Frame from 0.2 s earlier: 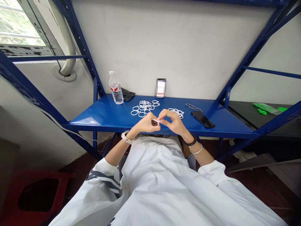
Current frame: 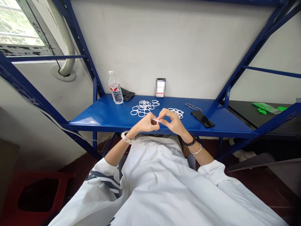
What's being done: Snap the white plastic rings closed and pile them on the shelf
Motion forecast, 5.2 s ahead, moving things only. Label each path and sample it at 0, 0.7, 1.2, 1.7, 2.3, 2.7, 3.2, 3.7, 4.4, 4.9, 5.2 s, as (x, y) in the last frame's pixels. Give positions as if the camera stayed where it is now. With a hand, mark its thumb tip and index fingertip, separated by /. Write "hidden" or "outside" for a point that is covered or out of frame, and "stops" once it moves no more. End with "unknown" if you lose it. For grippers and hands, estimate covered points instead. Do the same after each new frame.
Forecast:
white plastic ring: (156, 120) (162, 115) hidden hidden hidden hidden hidden hidden hidden hidden hidden
white plastic ring: (142, 114) (142, 114) (142, 114) (159, 116) (163, 117) (161, 113) (157, 113) (157, 113) (160, 113) hidden hidden
white plastic ring: hidden hidden hidden hidden hidden hidden hidden hidden hidden (147, 112) (153, 118)
left hand: (158, 127)/(155, 130) (155, 119)/(152, 120) (142, 117)/(142, 117) (158, 118)/(156, 119) (160, 118)/(158, 120) (161, 116)/(159, 111) (161, 115)/(160, 112) (162, 117)/(161, 112) (158, 116)/(157, 109) (147, 116)/(149, 114) (154, 119)/(154, 121)
right hand: (158, 120)/(157, 121) (164, 112)/(166, 113) (178, 108)/(178, 109) (164, 111)/(162, 112) (163, 112)/(159, 118) (164, 109)/(165, 115) (161, 111)/(160, 110) (161, 112)/(162, 112) (163, 111)/(164, 111) (175, 109)/(175, 108) (166, 114)/(164, 113)

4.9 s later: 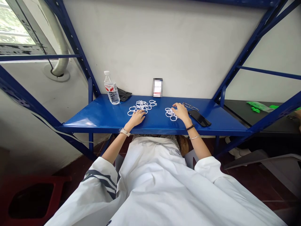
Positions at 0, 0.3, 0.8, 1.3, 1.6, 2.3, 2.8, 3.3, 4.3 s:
white plastic ring: (144, 112) (151, 118) (158, 118) (168, 109) hidden hidden hidden hidden hidden
white plastic ring: (130, 113) (130, 113) (130, 113) (137, 112) (140, 112) (153, 114) (152, 114) (153, 116) hidden
left hand: (144, 116)/(146, 114) (152, 119)/(151, 120) (155, 117)/(155, 118) (135, 114)/(135, 113) (139, 113)/(139, 115) (156, 116)/(154, 112) (158, 118)/(158, 112) (158, 121)/(157, 113) (138, 114)/(137, 111)
right hand: (173, 108)/(172, 107) (163, 113)/(161, 113) (157, 114)/(157, 116) (170, 108)/(169, 108) (172, 108)/(170, 108) (155, 112)/(156, 113) (156, 111)/(157, 113) (155, 112)/(160, 115) (176, 107)/(175, 109)

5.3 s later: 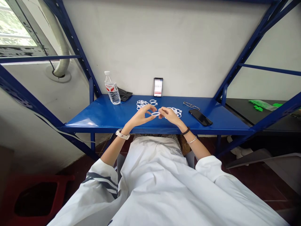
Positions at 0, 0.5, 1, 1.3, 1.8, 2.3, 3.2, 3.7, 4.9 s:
white plastic ring: (156, 114) (154, 114) (154, 114) (153, 114) (153, 114) (162, 109) hidden hidden hidden
left hand: (157, 116)/(157, 112) (159, 115)/(160, 112) (160, 116)/(160, 113) (160, 116)/(159, 113) (160, 117)/(158, 113) (153, 118)/(152, 111) (148, 115)/(151, 114) (156, 115)/(158, 109) (155, 116)/(155, 115)
right hand: (158, 110)/(159, 115) (157, 111)/(159, 115) (159, 111)/(161, 115) (159, 110)/(160, 115) (159, 110)/(162, 115) (165, 108)/(167, 112) (161, 112)/(162, 115) (157, 111)/(159, 117) (176, 106)/(177, 111)

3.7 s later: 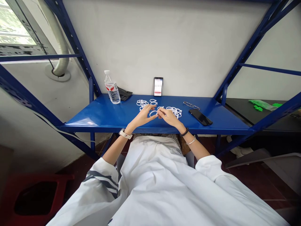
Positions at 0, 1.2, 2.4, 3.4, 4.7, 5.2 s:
white plastic ring: hidden (153, 101) (153, 101) (155, 113) (155, 114) (160, 110)
left hand: (156, 115)/(158, 108) (155, 115)/(155, 115) (155, 103)/(156, 101) (158, 114)/(158, 111) (160, 116)/(161, 112) (155, 111)/(154, 110)
right hand: (157, 111)/(159, 117) (176, 106)/(177, 111) (170, 106)/(171, 111) (158, 111)/(157, 112) (161, 111)/(163, 112) (163, 106)/(164, 108)

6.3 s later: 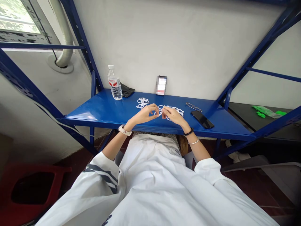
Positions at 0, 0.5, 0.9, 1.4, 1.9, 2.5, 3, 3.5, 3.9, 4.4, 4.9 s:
white plastic ring: hidden hidden hidden (144, 110) (161, 114) (159, 113) (160, 112) (163, 110) hidden hidden hidden
white plastic ring: hidden hidden hidden hidden hidden hidden hidden hidden (140, 107) (149, 113) (157, 110)
white plastic ring: hidden hidden hidden hidden hidden hidden hidden hidden (145, 107) (152, 113) (153, 116)
left hand: (161, 115)/(159, 115) (163, 115)/(163, 112) (159, 113)/(158, 108) (148, 114)/(148, 114) (159, 118)/(163, 119) (163, 114)/(162, 110) (164, 115)/(157, 111) (154, 110)/(152, 109) (142, 111)/(145, 108) (151, 114)/(150, 115) (155, 110)/(153, 111)
right hand: (162, 109)/(163, 116) (160, 109)/(165, 118) (163, 107)/(164, 114) (176, 104)/(176, 110) (164, 108)/(162, 108) (161, 107)/(164, 112) (162, 107)/(167, 113) (166, 105)/(169, 109) (176, 105)/(176, 108) (165, 110)/(165, 113) (156, 113)/(155, 111)

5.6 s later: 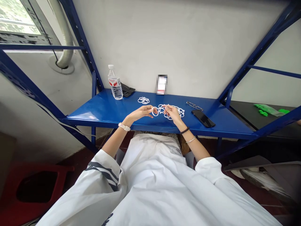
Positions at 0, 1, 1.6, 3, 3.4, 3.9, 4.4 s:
white plastic ring: (162, 110) (161, 117) (157, 111) (155, 109) (159, 108) hidden hidden
white plastic ring: (155, 112) (151, 113) (151, 113) hidden hidden (151, 114) (162, 113)
left hand: (154, 109)/(155, 112) (163, 114)/(164, 117) (159, 110)/(157, 112) (158, 109)/(158, 110) (159, 112)/(157, 110) (151, 115)/(151, 116) (162, 114)/(160, 115)
right hand: (163, 106)/(161, 107) (156, 116)/(157, 116) (158, 109)/(157, 113) (160, 108)/(162, 113) (163, 106)/(166, 113) (175, 104)/(175, 109) (165, 107)/(165, 114)

